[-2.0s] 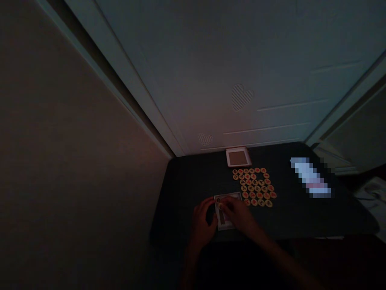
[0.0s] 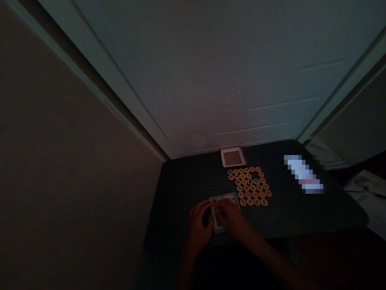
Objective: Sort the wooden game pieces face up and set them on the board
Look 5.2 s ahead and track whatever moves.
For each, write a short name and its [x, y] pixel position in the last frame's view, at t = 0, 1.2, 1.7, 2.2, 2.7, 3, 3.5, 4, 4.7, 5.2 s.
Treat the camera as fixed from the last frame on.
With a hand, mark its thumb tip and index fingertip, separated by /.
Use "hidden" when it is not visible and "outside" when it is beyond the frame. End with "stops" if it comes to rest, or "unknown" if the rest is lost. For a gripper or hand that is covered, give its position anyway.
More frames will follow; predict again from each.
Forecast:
right hand: [220, 213]/[214, 211] [221, 213]/[211, 208] [226, 212]/[216, 208] [253, 216]/[244, 210] [268, 216]/[261, 212] [268, 218]/[262, 218] [268, 218]/[261, 217] [269, 216]/[262, 213] [254, 191]/[247, 185] [244, 185]/[237, 179]

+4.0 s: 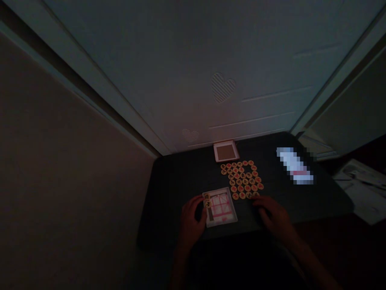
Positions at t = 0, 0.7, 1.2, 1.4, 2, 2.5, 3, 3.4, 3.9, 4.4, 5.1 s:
round wooden chess piece: [223, 167] [223, 167] [223, 167] [223, 167] [211, 178] [209, 179] [217, 199] [213, 210] stops
right hand: [260, 209]/[253, 206] [246, 185]/[239, 179] [236, 180]/[229, 173] [229, 175]/[221, 169] [214, 179]/[209, 179] [210, 181]/[208, 181] [218, 204]/[214, 201] [214, 216]/[213, 216] stops

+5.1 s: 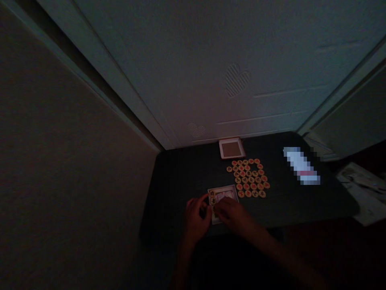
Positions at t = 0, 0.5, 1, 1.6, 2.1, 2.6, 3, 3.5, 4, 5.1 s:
left hand: [208, 207]/[210, 195] [208, 207]/[209, 196] [209, 207]/[209, 196] [209, 206]/[209, 196] [212, 207]/[208, 192] [210, 206]/[208, 193] [210, 206]/[208, 192] [210, 206]/[208, 192] [203, 201]/[204, 193] [226, 169]/[229, 164]
right hand: [218, 214]/[215, 213] [218, 214]/[215, 214] [219, 213]/[215, 212] [220, 212]/[216, 210] [219, 211]/[215, 208] [219, 210]/[214, 208] [235, 205]/[230, 204] [273, 192]/[270, 189] [274, 191]/[271, 189] [274, 189]/[271, 187]

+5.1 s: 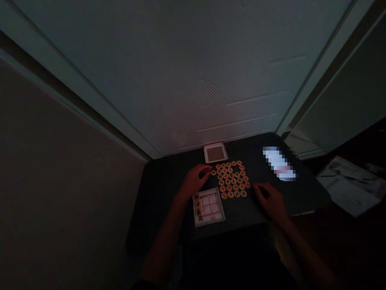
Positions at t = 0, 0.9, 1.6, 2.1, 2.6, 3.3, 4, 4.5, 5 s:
round wooden chess piece: [221, 183] [221, 183] [221, 183] [221, 183] [221, 183] [221, 183] [217, 183] [206, 183] [203, 181]
left hand: [209, 174]/[212, 169] [217, 172]/[221, 167] [219, 170]/[226, 167] [219, 170]/[226, 168] [219, 171]/[227, 169] [220, 175]/[221, 174] [217, 182]/[211, 182] [207, 183]/[200, 184] [204, 183]/[201, 177]

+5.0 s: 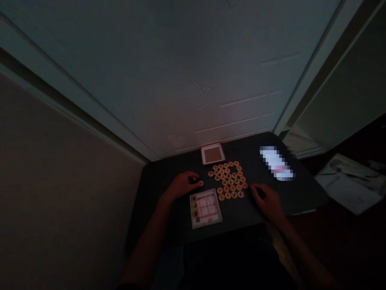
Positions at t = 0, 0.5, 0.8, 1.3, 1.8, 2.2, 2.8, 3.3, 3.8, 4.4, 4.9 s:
round wooden chess piece: [200, 183] [199, 177] [204, 179] [207, 182] [203, 197] [197, 214] [203, 216] [207, 212] [212, 210] [211, 207] [201, 214]
left hand: [201, 185]/[199, 179] [201, 182]/[200, 176] [207, 184]/[204, 177] [209, 184]/[206, 182] [204, 198]/[205, 197] [198, 216]/[199, 214] [205, 217]/[206, 218] [206, 213]/[207, 211] [210, 211]/[210, 209] [192, 211]/[194, 206] [194, 217]/[198, 211]
right hand: [252, 189]/[251, 188] [253, 189]/[250, 188] [253, 189]/[250, 188] [253, 189]/[251, 188] [253, 189]/[251, 187] [253, 189]/[252, 187] [253, 189]/[252, 187] [254, 191]/[252, 188] [214, 216]/[210, 209] [214, 209]/[211, 207] [204, 216]/[203, 215]

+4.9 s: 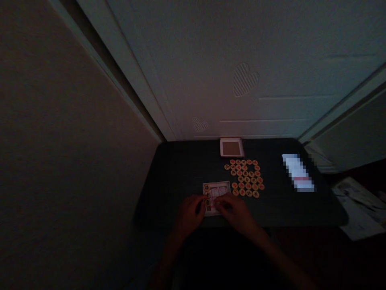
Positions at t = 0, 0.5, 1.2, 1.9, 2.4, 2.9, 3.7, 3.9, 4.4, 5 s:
round wooden chess piece: [215, 203] [210, 207] [210, 209] stops
left hand: [204, 204]/[208, 200] [204, 204]/[208, 202] [205, 204]/[208, 203] [204, 204]/[205, 200] [204, 203]/[205, 201] [201, 201]/[203, 199] [202, 200]/[203, 194] [202, 199]/[203, 192] stops
right hand: [217, 205]/[215, 204] [212, 210]/[209, 212] [213, 211]/[210, 211] [214, 209]/[210, 208] [217, 207]/[208, 203] [213, 201]/[206, 203] [259, 206]/[253, 199] [262, 205]/[259, 198] [259, 204]/[256, 196] [259, 203]/[257, 196]

